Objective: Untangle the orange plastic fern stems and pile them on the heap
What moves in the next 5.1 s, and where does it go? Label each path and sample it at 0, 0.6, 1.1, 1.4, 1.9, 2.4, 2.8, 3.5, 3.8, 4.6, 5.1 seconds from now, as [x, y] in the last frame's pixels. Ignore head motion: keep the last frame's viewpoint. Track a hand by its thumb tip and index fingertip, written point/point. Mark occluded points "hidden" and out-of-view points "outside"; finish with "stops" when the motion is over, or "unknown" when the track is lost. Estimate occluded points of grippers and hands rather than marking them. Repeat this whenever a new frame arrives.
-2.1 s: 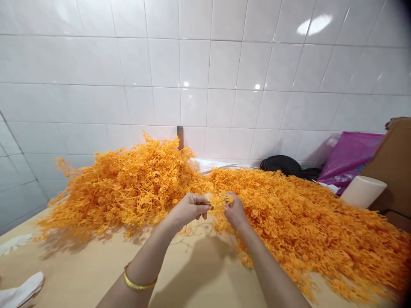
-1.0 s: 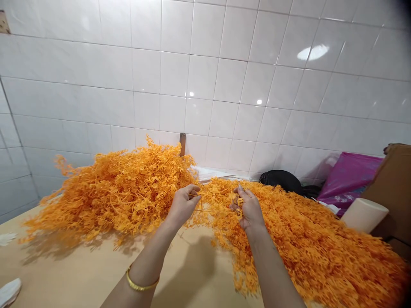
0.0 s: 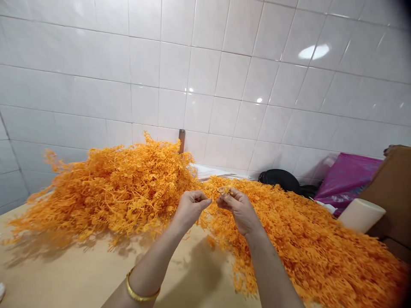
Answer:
orange plastic fern stem: [215, 200] [213, 206] [219, 204] [221, 204] [214, 205] [213, 208] [206, 210] [201, 212] [207, 213] [203, 211] [193, 211]
left hand: [214, 200]/[208, 208] [204, 203]/[203, 210] [216, 199]/[215, 203] [222, 199]/[222, 211] [215, 198]/[212, 199] [213, 198]/[209, 201] [205, 198]/[200, 201] [201, 200]/[199, 202] [208, 202]/[206, 203] [197, 199]/[196, 199] [186, 194]/[183, 198]
right hand: [222, 193]/[221, 196] [234, 186]/[227, 190] [225, 192]/[226, 200] [224, 190]/[224, 197] [220, 191]/[219, 196] unknown

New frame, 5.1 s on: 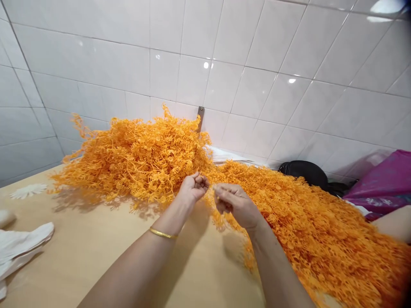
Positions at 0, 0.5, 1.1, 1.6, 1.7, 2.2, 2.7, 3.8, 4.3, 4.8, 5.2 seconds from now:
orange plastic fern stem: [211, 190] [216, 184] [231, 179] [240, 179] [238, 177] [227, 181] [224, 179] [239, 184] [222, 185] [225, 188] [230, 197]
left hand: [202, 174]/[200, 176] [214, 165]/[215, 168] [236, 175]/[227, 194] [235, 172]/[238, 179] [231, 170]/[233, 177] [224, 176]/[223, 174] [212, 181]/[212, 171] [243, 183]/[238, 199] [219, 171]/[227, 176] [221, 174]/[226, 178] [217, 183]/[218, 186]
right hand: [219, 188]/[222, 203] [216, 199]/[214, 196] [248, 175]/[251, 176] [248, 177]/[245, 171] [244, 180]/[238, 174] [229, 185]/[224, 176] [240, 180]/[239, 179] [241, 181]/[238, 179] [231, 181]/[228, 181] [228, 181]/[232, 188] [250, 179]/[254, 185]

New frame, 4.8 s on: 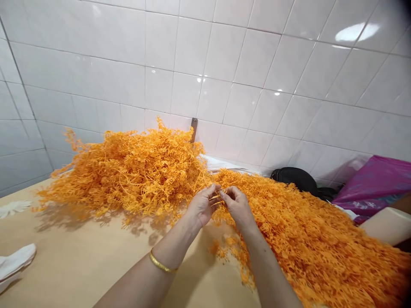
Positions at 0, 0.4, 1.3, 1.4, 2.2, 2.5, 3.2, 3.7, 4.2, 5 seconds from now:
orange plastic fern stem: [218, 198] [223, 206] [213, 199] [216, 199] [209, 199] [208, 198] [216, 197] [210, 197] [206, 196] [211, 225]
left hand: [214, 184]/[218, 187] [210, 193]/[211, 196] [198, 183]/[198, 184] [202, 183]/[200, 187] [190, 177]/[187, 181] [188, 175]/[186, 180] [198, 179]/[199, 185] [191, 173]/[191, 180] [188, 172]/[186, 178] [203, 194]/[197, 203]
right hand: [220, 190]/[225, 197] [242, 188]/[246, 193] [219, 192]/[222, 200] [226, 187]/[230, 197] [212, 213]/[211, 207] [207, 203]/[205, 201] [216, 192]/[222, 200] [212, 201]/[213, 199] [220, 204]/[220, 205] outside

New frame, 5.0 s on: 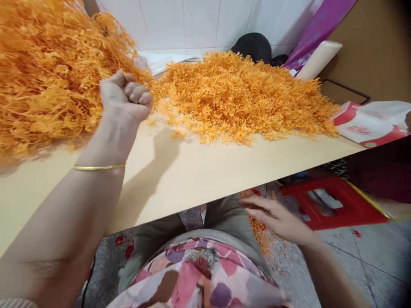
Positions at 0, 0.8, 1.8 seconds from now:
orange plastic fern stem: [157, 110] [149, 132] [151, 136]
left hand: [127, 74]/[121, 83] [116, 113]/[114, 124] [128, 116]/[123, 123]
right hand: [248, 212]/[238, 205] [229, 208]/[229, 203] [232, 209]/[231, 205]

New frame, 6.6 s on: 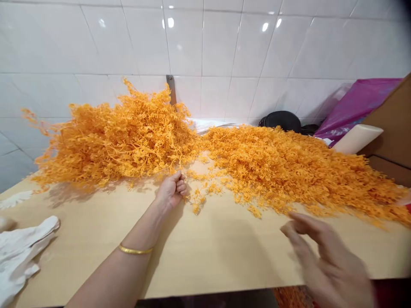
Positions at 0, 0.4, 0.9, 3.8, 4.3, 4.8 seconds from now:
orange plastic fern stem: [191, 187] [192, 186] [192, 187] [199, 188] [204, 187] [202, 185]
left hand: [182, 170]/[181, 177] [183, 170]/[182, 176] [183, 169]/[183, 176] [188, 169]/[187, 177] [202, 175]/[199, 186] [201, 170]/[199, 181]
right hand: [293, 245]/[294, 228] [274, 239]/[272, 233] [274, 239]/[272, 233] unknown

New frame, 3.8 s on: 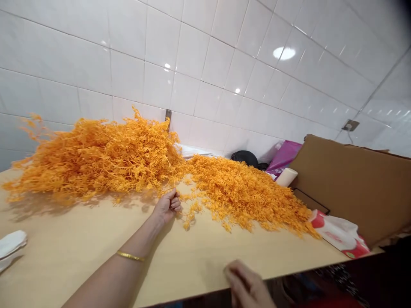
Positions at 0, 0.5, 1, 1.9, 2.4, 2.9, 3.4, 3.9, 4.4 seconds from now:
orange plastic fern stem: [186, 206] [192, 205] [190, 203] [189, 169] [193, 166] [189, 175] [191, 178] [191, 177] [192, 175]
left hand: [178, 189]/[177, 196] [190, 195]/[187, 204] [190, 191]/[187, 200] [177, 158]/[181, 160] [187, 159]/[188, 164] [183, 163]/[185, 167] [185, 160]/[186, 163] [184, 161]/[184, 164] [182, 158]/[182, 160]

